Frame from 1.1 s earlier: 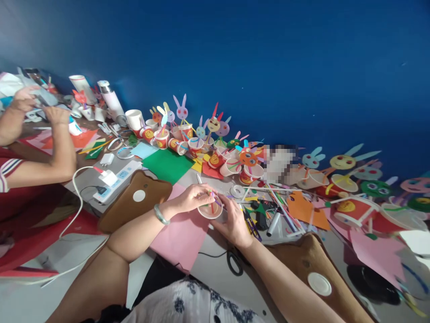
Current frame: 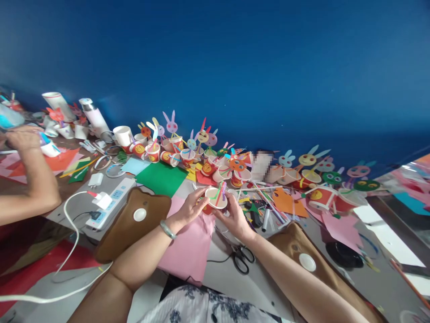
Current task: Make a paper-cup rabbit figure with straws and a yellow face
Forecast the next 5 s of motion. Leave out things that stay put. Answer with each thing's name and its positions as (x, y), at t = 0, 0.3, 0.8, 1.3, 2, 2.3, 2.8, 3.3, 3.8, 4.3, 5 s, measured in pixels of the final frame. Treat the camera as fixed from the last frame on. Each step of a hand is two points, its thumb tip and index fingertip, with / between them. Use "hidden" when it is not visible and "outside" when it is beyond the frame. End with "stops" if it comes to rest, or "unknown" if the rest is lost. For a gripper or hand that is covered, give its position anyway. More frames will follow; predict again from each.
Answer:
red paper cup with straws: (214, 200) (218, 206) (224, 204) (217, 208) (220, 209) (221, 207) (218, 212) (218, 217) (222, 217) stops
left hand: (210, 197)/(214, 188) (211, 203)/(217, 191) (213, 193)/(224, 188) (208, 193)/(216, 192) (216, 199)/(207, 204) (211, 193)/(201, 199) (213, 194)/(204, 202) (221, 215)/(219, 213) (222, 215)/(219, 217) (220, 216)/(220, 215) (218, 217)/(221, 215)
right hand: (213, 208)/(219, 193) (215, 215)/(222, 202) (226, 216)/(228, 198) (228, 213)/(229, 213) (232, 212)/(231, 210) (232, 214)/(231, 212) (229, 214)/(227, 214) (225, 222)/(225, 217) (225, 223)/(225, 209) (222, 230)/(228, 209) (219, 230)/(228, 209)

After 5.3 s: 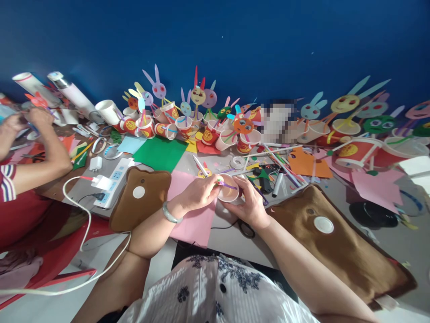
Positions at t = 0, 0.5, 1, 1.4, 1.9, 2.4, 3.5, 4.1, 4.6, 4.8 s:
red paper cup with straws: (228, 189) (226, 190) (225, 189) (225, 188) (226, 185) (222, 188) (218, 187) stops
left hand: (218, 186)/(222, 184) (218, 187)/(220, 186) (219, 184)/(224, 184) (227, 184)/(227, 187) (230, 175)/(228, 178) (229, 178)/(231, 177) (222, 174)/(222, 175) (220, 173)/(216, 181) (218, 171)/(217, 178) (220, 176)/(220, 174)
right hand: (221, 200)/(231, 178) (219, 200)/(229, 179) (219, 198)/(228, 174) (217, 201)/(223, 177) (220, 195)/(228, 168) (220, 189)/(228, 172) (218, 190)/(226, 170) (215, 195)/(221, 173) (216, 194)/(221, 173) (218, 191)/(225, 171)

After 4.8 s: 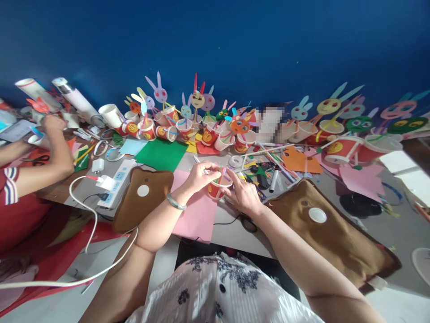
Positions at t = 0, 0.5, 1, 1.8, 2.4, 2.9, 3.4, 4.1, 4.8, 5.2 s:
red paper cup with straws: (219, 185) (219, 184) (220, 186) (221, 187) (225, 189) (228, 191) (230, 195) (228, 194) (229, 194) (223, 192)
yellow glue stick: hidden hidden (247, 184) (246, 156) (241, 162) (234, 167) (238, 172) (238, 167) (238, 164) (249, 158)
left hand: (221, 172)/(221, 172) (223, 172)/(221, 173) (226, 174)/(224, 173) (223, 171)/(222, 170) (229, 178)/(230, 178) (232, 187)/(234, 186) (235, 191)/(236, 191) (234, 187)/(232, 185) (233, 182)/(230, 184) (228, 175)/(224, 175)
right hand: (219, 187)/(225, 169) (220, 191)/(224, 167) (243, 183)/(250, 185) (249, 158)/(246, 158) (243, 164)/(238, 163) (234, 171)/(233, 166) (247, 166)/(241, 158) (273, 155)/(264, 157) (233, 167)/(228, 166) (248, 164)/(248, 157)

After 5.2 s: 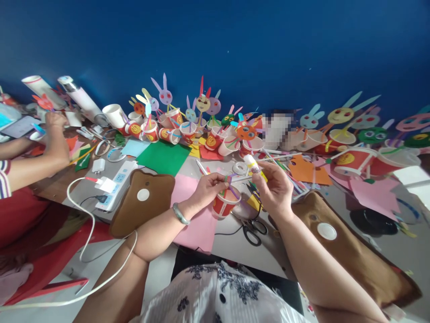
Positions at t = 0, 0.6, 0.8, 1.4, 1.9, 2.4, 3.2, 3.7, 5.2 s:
yellow glue stick: (255, 168) (250, 189) (241, 194) (237, 194) (262, 188) (238, 194) (238, 196) (245, 194) (241, 190)
right hand: (254, 174)/(254, 166) (242, 189)/(244, 185) (235, 192)/(236, 191) (231, 194)/(228, 187) (246, 186)/(253, 179) (231, 192)/(231, 189) (230, 192)/(232, 191) (234, 192)/(239, 188) (234, 187)/(236, 185)

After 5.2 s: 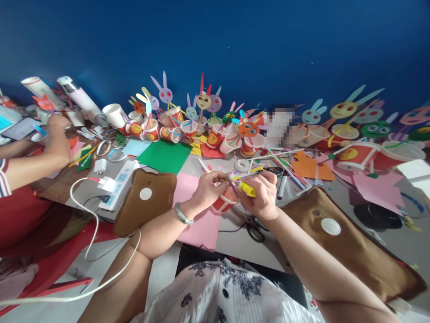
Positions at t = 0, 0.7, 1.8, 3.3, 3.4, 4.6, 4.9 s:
red paper cup with straws: (225, 198) (225, 199) (229, 234) (223, 240) stops
yellow glue stick: (244, 187) (247, 188) (243, 168) (213, 194) stops
left hand: (229, 183)/(230, 181) (226, 182)/(229, 180) (243, 231)/(248, 227) (237, 238)/(244, 233) stops
right hand: (237, 184)/(240, 182) (238, 184)/(241, 182) (244, 168)/(243, 162) (211, 166)/(212, 168) (211, 166)/(211, 167) (210, 162)/(209, 163) (214, 161)/(214, 160)

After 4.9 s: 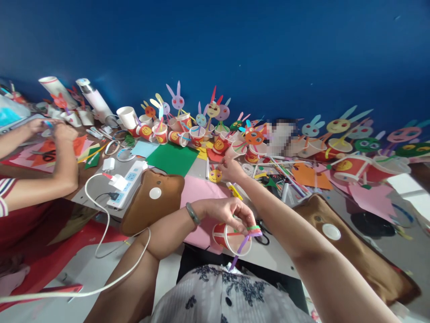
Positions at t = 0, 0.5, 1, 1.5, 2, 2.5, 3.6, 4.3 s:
red paper cup with straws: (233, 237) (237, 223) (233, 200) (232, 200) (233, 200) stops
yellow paper rabbit face: (216, 175) (228, 168) (243, 173) (242, 171) (240, 171) (236, 168) (240, 169) (245, 165)
left hand: (246, 235)/(253, 231) (251, 212)/(253, 207) (237, 186)/(237, 183) (236, 185)/(236, 183) (241, 180)/(235, 183) (238, 175)/(230, 180) (238, 176)/(228, 185) (237, 179)/(234, 182)
right hand: (220, 165)/(220, 165) (229, 167)/(231, 166) (241, 170)/(243, 164) (240, 168)/(244, 158) (239, 169)/(243, 159) (246, 161)/(249, 157) (234, 175)/(234, 174) (246, 166)/(248, 171)

